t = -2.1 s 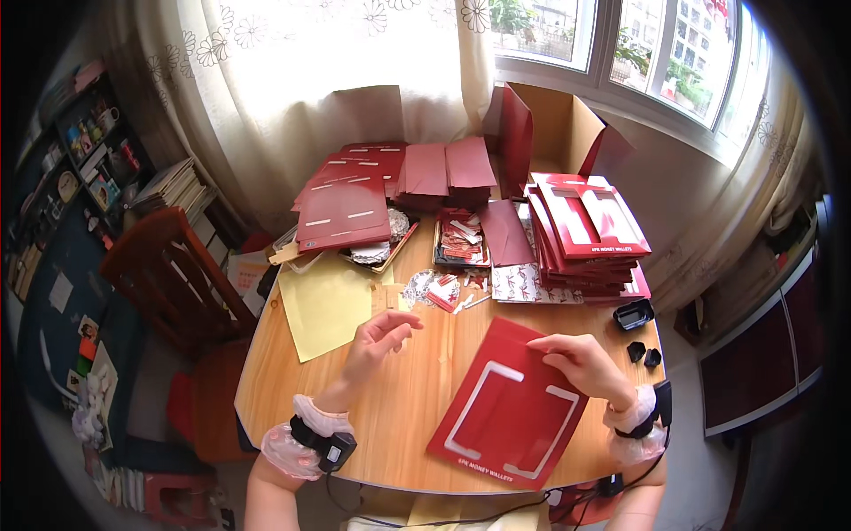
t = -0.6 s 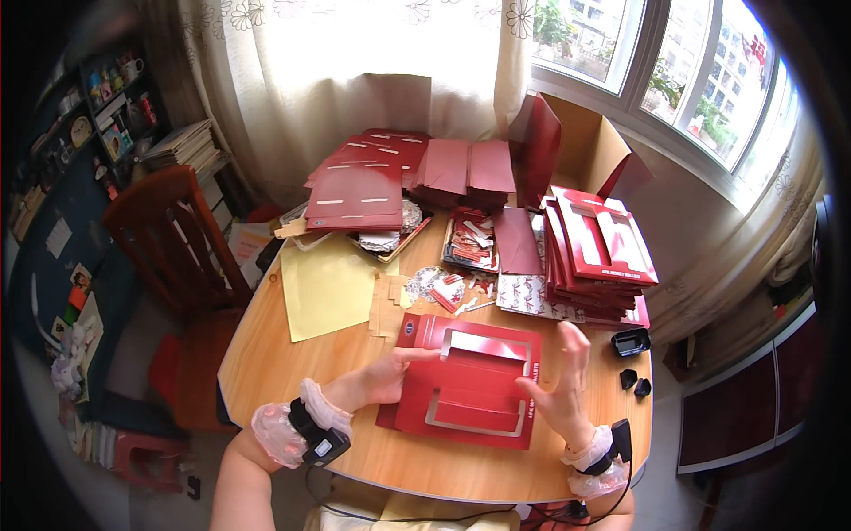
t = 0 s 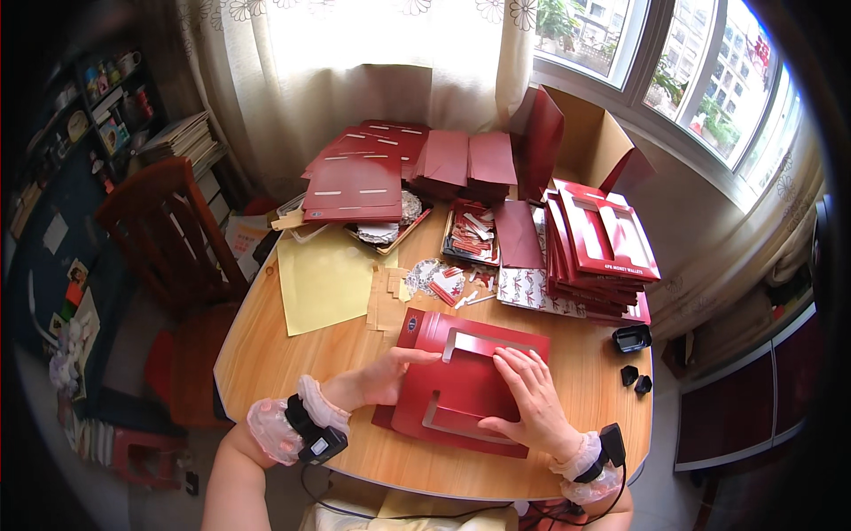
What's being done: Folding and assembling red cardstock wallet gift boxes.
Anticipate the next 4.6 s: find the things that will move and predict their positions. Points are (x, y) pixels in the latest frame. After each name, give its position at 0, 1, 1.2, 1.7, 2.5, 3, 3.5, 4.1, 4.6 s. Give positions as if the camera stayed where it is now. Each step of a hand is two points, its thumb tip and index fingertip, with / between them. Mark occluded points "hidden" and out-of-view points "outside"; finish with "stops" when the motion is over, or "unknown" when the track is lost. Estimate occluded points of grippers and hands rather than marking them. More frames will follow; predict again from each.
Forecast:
red cardstock wallet box with window cutouts: (467, 384) (465, 381) (469, 381) (466, 383) (469, 386) (467, 390) (462, 394) (463, 406) (451, 413)
left hand: (435, 355)/(460, 360) (425, 352)/(447, 355) (426, 349)/(452, 354) (428, 359)/(455, 362) (424, 359)/(447, 366) (424, 369)/(447, 376) (434, 368)/(447, 373) (451, 409)/(472, 370) (438, 421)/(476, 392)
right hand: (479, 424)/(496, 359) (486, 418)/(507, 360) (492, 418)/(511, 360) (481, 425)/(497, 365) (482, 419)/(494, 374) (481, 419)/(497, 380) (480, 422)/(490, 388) (482, 424)/(491, 396) (484, 439)/(484, 407)

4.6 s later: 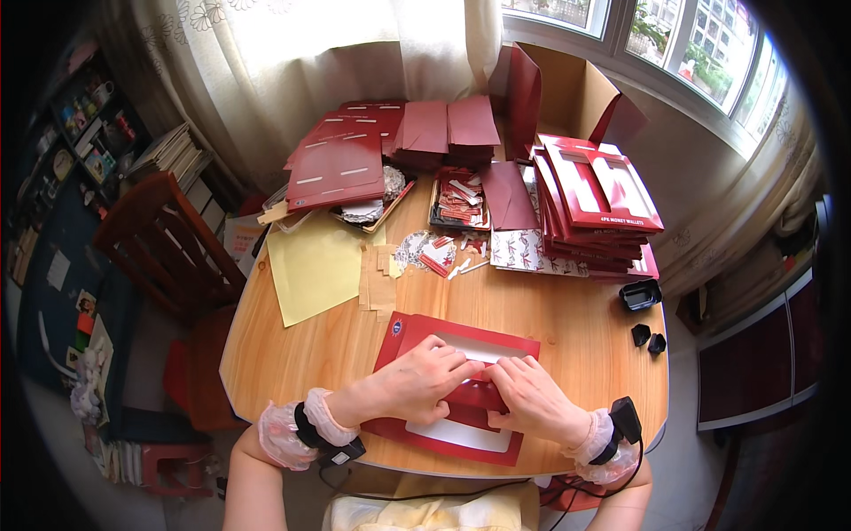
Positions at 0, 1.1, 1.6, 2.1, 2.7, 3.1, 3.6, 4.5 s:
left hand: (444, 399)/(479, 366) (439, 404)/(465, 389) (445, 412)/(456, 389) stops
right hand: (493, 414)/(489, 380) (499, 418)/(489, 403) (483, 416)/(489, 404) (480, 422)/(488, 414) (481, 424)/(457, 405) (499, 421)/(466, 416) (497, 429)/(469, 432) (495, 423)/(457, 424)

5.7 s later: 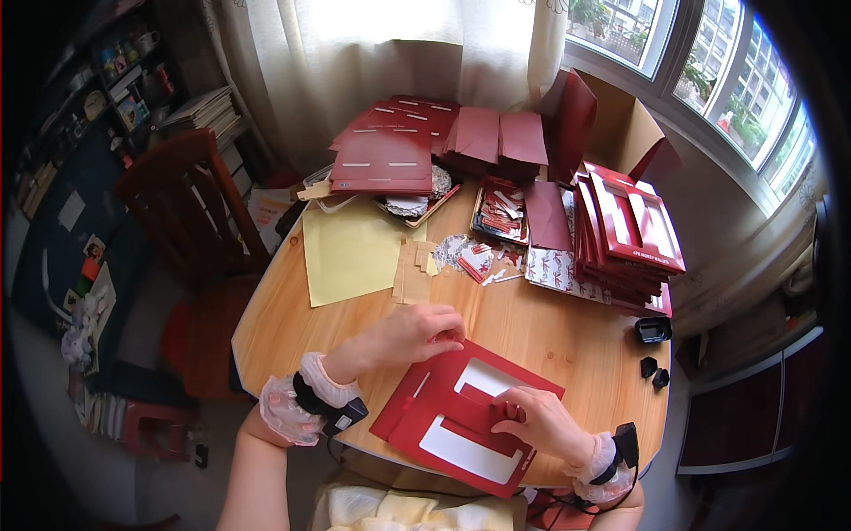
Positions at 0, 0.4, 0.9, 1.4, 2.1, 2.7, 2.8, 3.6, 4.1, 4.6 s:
red cardstock wallet box with window cutouts: (469, 416) (463, 423) (532, 340) (510, 355) (509, 362) (499, 373) (501, 373) (500, 381) stops
left hand: (456, 348)/(454, 339) (456, 341)/(456, 332) (451, 300)/(442, 275) (466, 329)/(460, 294) (461, 326)/(456, 317) (455, 317)/(458, 318) (455, 317)/(458, 319) (454, 315)/(459, 325) (458, 313)/(460, 322) (465, 340)/(461, 312)
right hand: (497, 424)/(500, 403) (501, 437)/(507, 430) (542, 371)/(550, 375) (523, 380)/(531, 382) (524, 384)/(530, 383) (566, 353)/(579, 338) (568, 349)/(582, 333) (556, 361)/(573, 343) (548, 361)/(568, 346) (550, 358)/(565, 343)

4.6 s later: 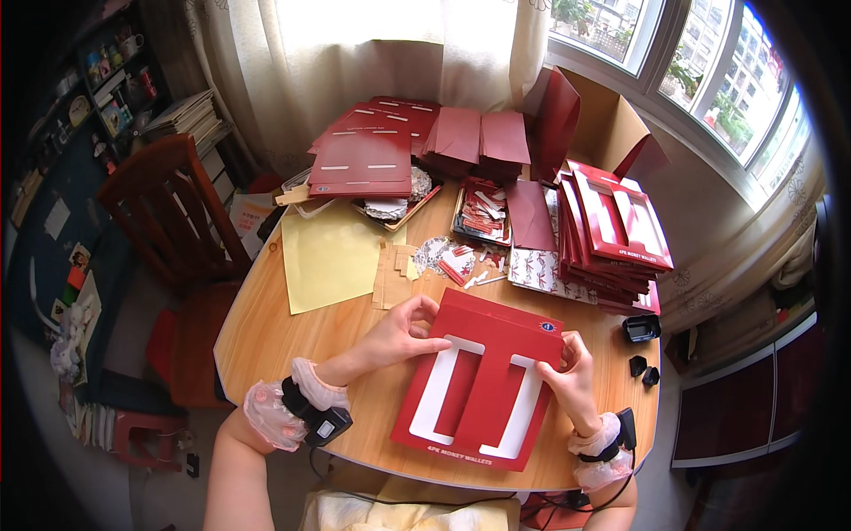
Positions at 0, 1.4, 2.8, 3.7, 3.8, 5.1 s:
red cardstock wallet box with window cutouts: (480, 384) (497, 385) (475, 402) stops
left hand: (449, 345)/(444, 316) (456, 357)/(458, 326) (461, 365)/(466, 341) (458, 363)/(460, 344) (458, 364)/(460, 345) (462, 373)/(466, 356)
right hand: (537, 361)/(552, 345) (473, 349)/(477, 318) (471, 369)/(486, 351) (520, 382)/(532, 355) (521, 384)/(533, 358) (535, 385)/(550, 365)

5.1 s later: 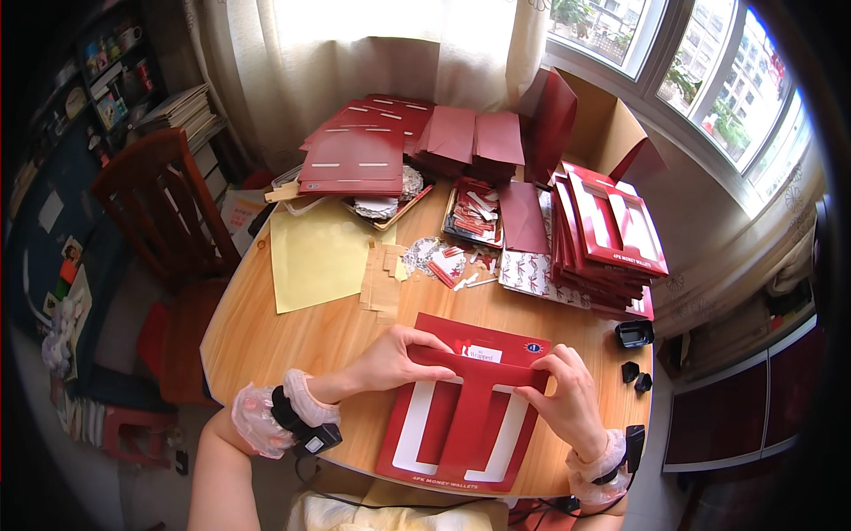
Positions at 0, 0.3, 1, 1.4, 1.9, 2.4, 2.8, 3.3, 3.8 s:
left hand: (449, 377)/(453, 359) (452, 377)/(454, 359) (451, 368)/(454, 366) (451, 367)/(454, 366) (449, 365)/(454, 366) (444, 365)/(449, 364) (437, 352)/(437, 353) (430, 328)/(435, 338) (432, 327)/(431, 336)
right hand: (524, 390)/(539, 370) (518, 384)/(523, 355) (508, 395)/(500, 363) (472, 371)/(478, 361) (479, 373)/(491, 371) (511, 381)/(518, 378) (530, 380)/(537, 375) (540, 369)/(547, 363) (496, 370)/(497, 348)

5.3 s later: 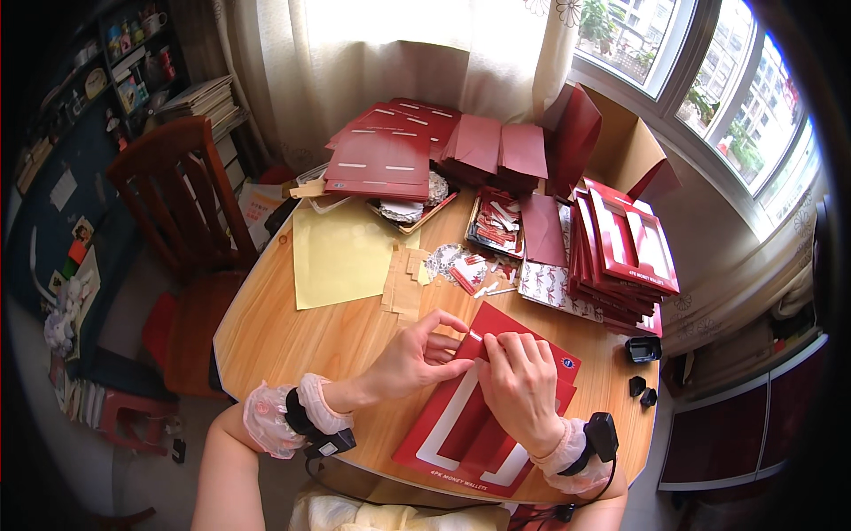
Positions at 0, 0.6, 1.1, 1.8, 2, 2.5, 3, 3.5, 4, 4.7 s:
left hand: (466, 366)/(464, 331) (465, 369)/(468, 338) (468, 377)/(475, 356) (463, 376)/(475, 359) (464, 376)/(475, 359) (474, 386)/(482, 368) stops
right hand: (487, 361)/(492, 340) (487, 365)/(492, 351) (482, 381)/(488, 358) (486, 383)/(501, 366) (487, 383)/(501, 368) (500, 398)/(513, 368) (524, 404)/(526, 378) (529, 406)/(530, 381) (526, 392)/(521, 372) (528, 404)/(527, 378)

